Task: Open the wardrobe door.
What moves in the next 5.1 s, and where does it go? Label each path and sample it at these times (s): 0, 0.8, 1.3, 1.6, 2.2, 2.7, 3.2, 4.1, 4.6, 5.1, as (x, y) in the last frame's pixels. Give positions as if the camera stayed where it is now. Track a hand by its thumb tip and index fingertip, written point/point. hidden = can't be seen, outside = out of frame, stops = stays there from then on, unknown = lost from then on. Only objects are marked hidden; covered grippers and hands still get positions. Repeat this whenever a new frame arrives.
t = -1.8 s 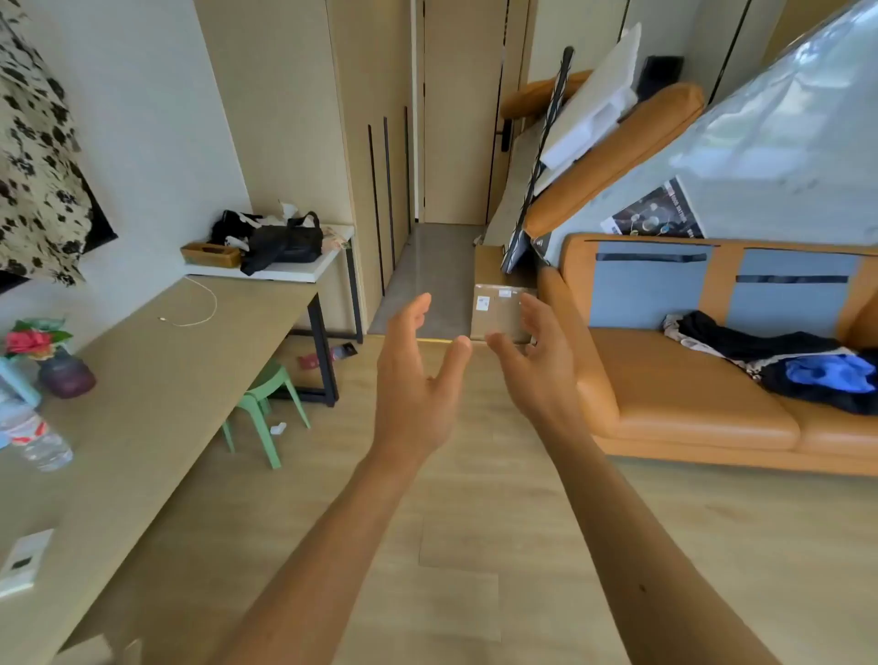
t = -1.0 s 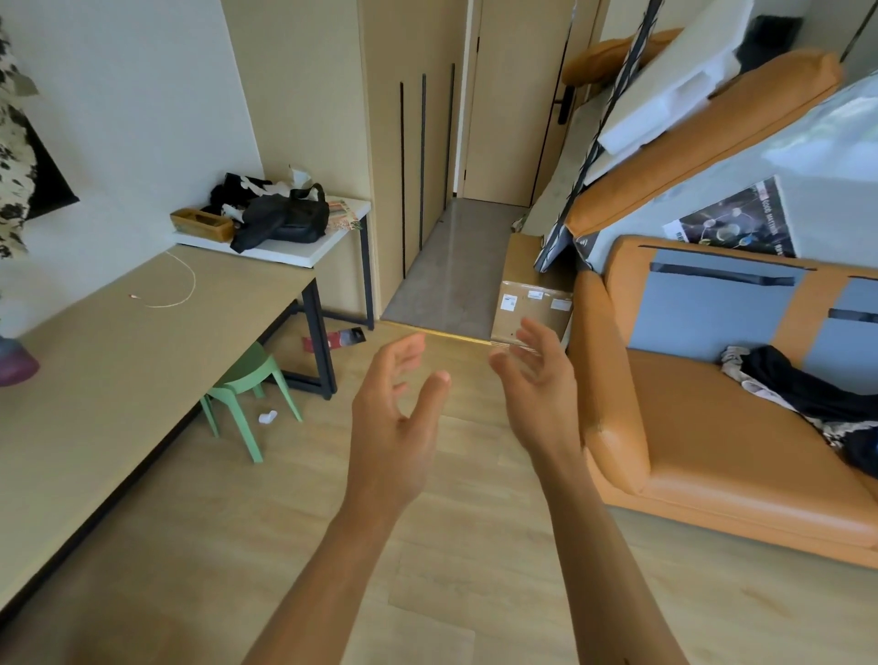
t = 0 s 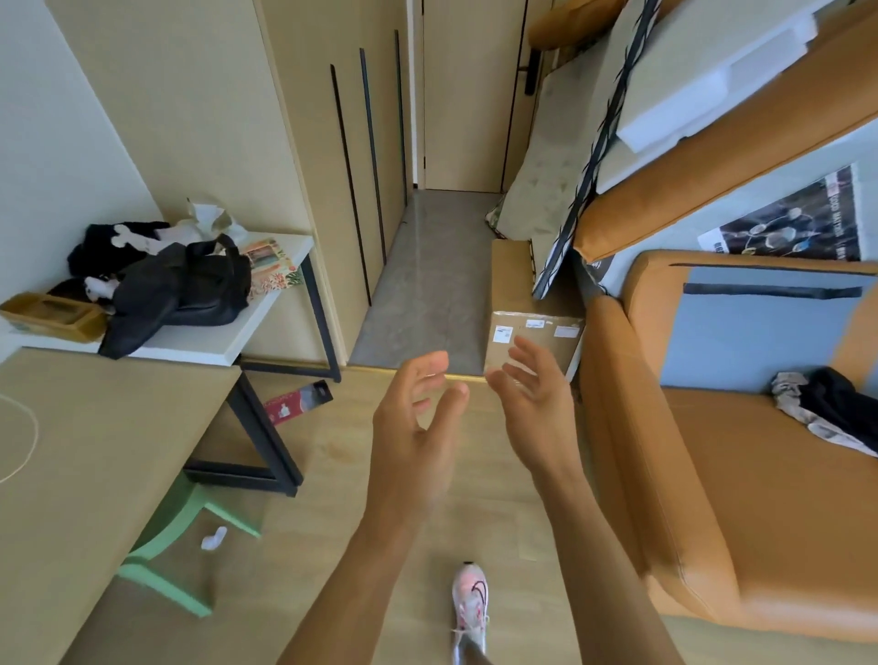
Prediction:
light wood wardrobe door with black handle: (381, 62) (381, 62) (381, 62) (381, 62) (381, 62) (381, 62) (381, 62) (384, 47) (401, 25) (410, 34)
left hand: (461, 381)/(456, 353) (432, 167)/(430, 161) (416, 110)/(415, 108) (421, 98)/(420, 94) (408, 59)/(406, 57) (385, 50)/(382, 47) (378, 44)/(374, 41) (406, 13)/(395, 12) (439, 10)/(433, 7) (457, 7)/(449, 5)
right hand: (493, 364)/(515, 331) (446, 185)/(459, 174) (434, 128)/(445, 122) (433, 110)/(442, 106) (416, 73)/(419, 68) (389, 56)/(389, 52) (367, 56)/(363, 50) (404, 56)/(407, 53) (434, 52)/(436, 48) (451, 50)/(450, 46)

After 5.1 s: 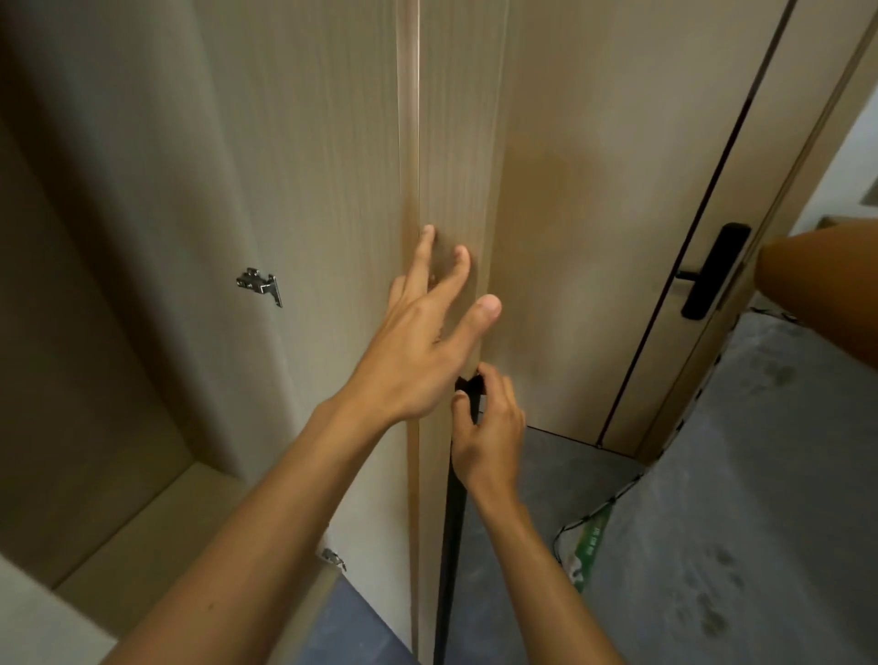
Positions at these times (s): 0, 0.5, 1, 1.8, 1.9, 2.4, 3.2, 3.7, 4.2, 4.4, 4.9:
light wood wardrobe door with black handle: (364, 261) (381, 238) (380, 223) stops
plain light wood wardrobe door: (34, 624) (34, 624) (34, 624) (34, 624) (34, 624) outside hidden hidden hidden hidden hidden
left hand: (490, 294)/(461, 246) (539, 266)/(514, 223) (525, 255)/(511, 213) (389, 268)/(373, 204) (298, 276)/(275, 211) outside outside unknown
right hand: (462, 393)/(465, 369) (490, 344)/(506, 309) (489, 343)/(525, 290) (349, 386)/(364, 318) (293, 405)/(306, 334) (4, 494)/(24, 388) outside unknown

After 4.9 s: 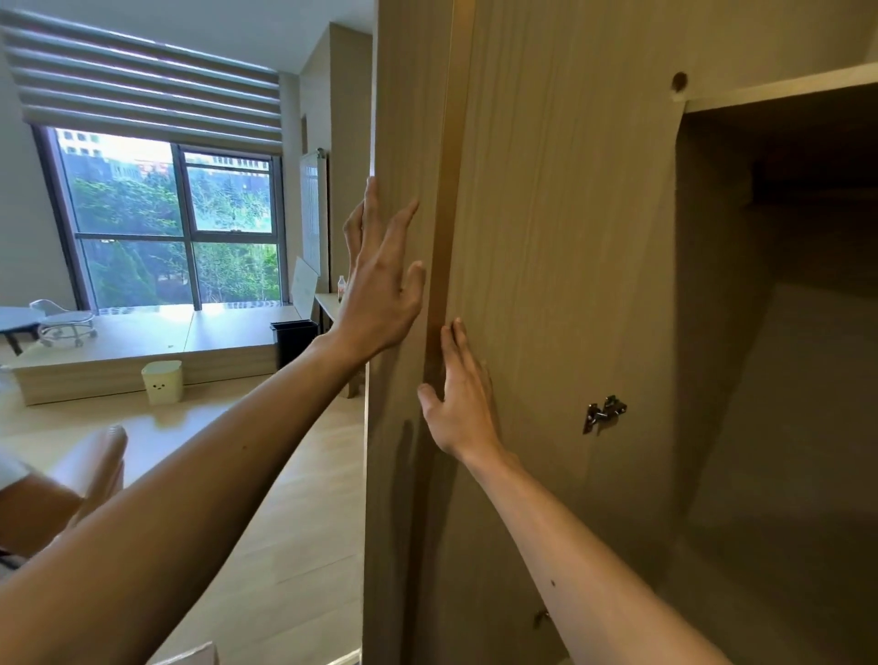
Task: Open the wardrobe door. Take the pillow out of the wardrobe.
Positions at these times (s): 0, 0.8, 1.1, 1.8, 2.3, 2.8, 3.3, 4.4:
plain light wood wardrobe door: (521, 315) (515, 299) outside stops
left hand: (420, 264)/(415, 204) (474, 254)/(455, 188) (580, 260)/(555, 206) outside outside outside outside outside
right hand: (415, 379)/(447, 321) (477, 332)/(496, 295) (597, 299)/(629, 261) outside outside outside outside unknown

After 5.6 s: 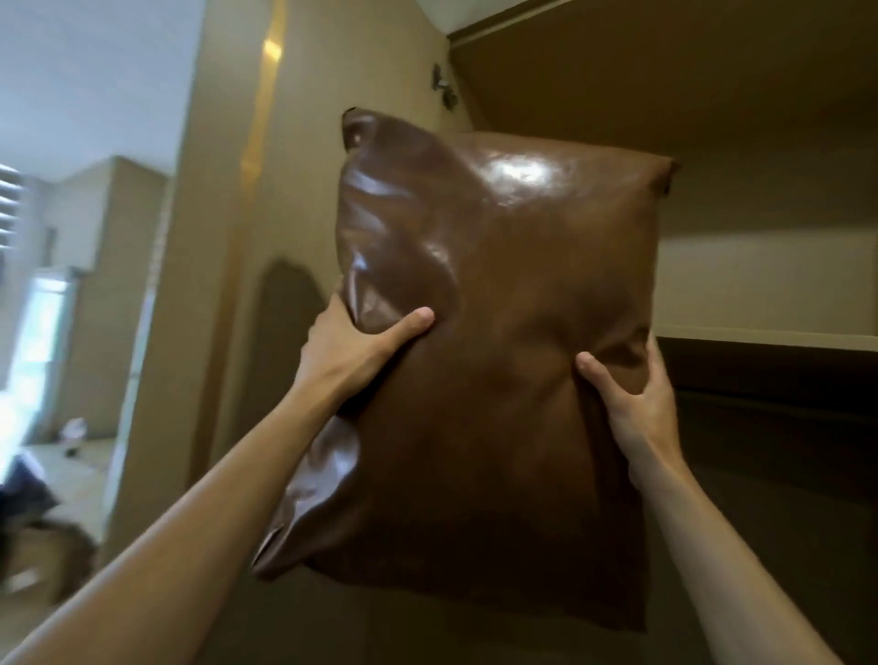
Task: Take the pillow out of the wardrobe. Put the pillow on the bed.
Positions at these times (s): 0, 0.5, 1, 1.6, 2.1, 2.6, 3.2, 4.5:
brown leather pillow: (487, 367) (243, 382) outside outside outside outside outside outside
left hand: (432, 309)/(371, 278) (103, 322)/(28, 261) outside outside outside outside outside outside
right hand: (577, 351)/(638, 324) (355, 371)/(429, 323) outside/(140, 357) outside outside outside outside outside

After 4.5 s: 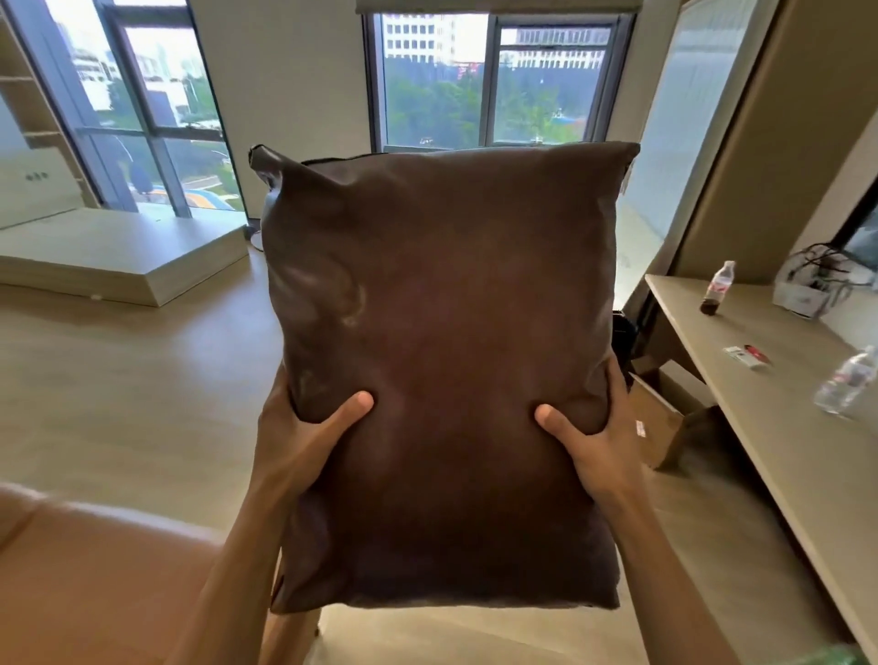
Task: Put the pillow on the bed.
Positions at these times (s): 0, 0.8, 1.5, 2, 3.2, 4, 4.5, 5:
brown leather pillow: (447, 381) (356, 243) (239, 210) (130, 189) outside outside outside outside
left hand: (366, 395)/(317, 344) (325, 245)/(280, 246) (213, 210)/(176, 213) (110, 191)/(68, 200) outside outside outside outside
right hand: (542, 409)/(611, 339) (397, 241)/(412, 217) (272, 206)/(280, 189) (164, 182)/(164, 169) outside outside outside outside

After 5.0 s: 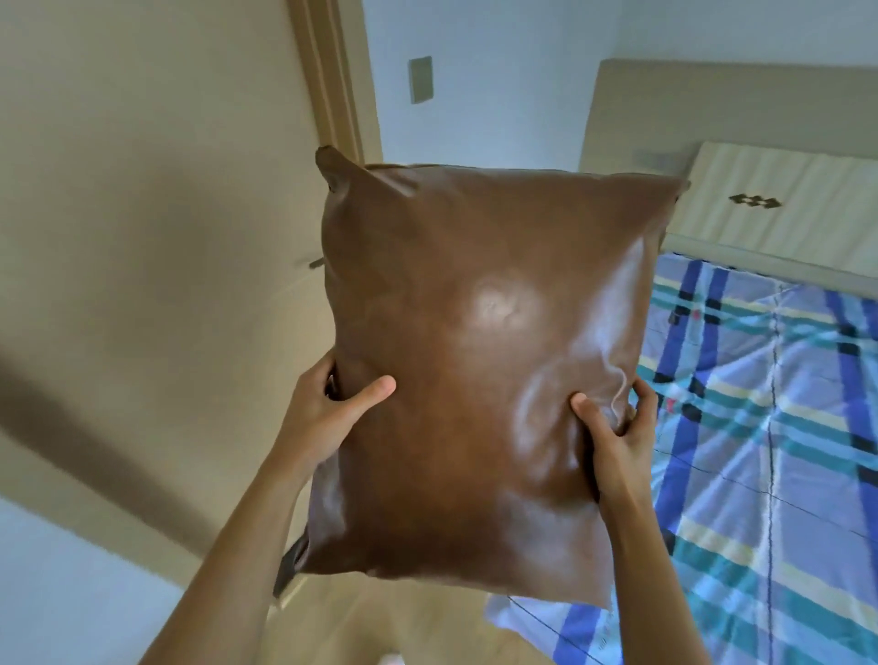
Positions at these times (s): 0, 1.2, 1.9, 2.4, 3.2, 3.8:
brown leather pillow: (480, 381) (623, 194) (720, 153) (758, 164) (770, 248) (775, 270)
left hand: (396, 377)/(377, 349) (588, 168)/(588, 164) (704, 124)/(705, 132) (760, 137)/(764, 145) (797, 230)/(799, 235) (793, 252)/(813, 249)
right hand: (576, 396)/(619, 367) (656, 216)/(696, 228) (744, 170)/(775, 185) (779, 170)/(801, 192) (786, 252)/(798, 277) (794, 282)/(803, 303)

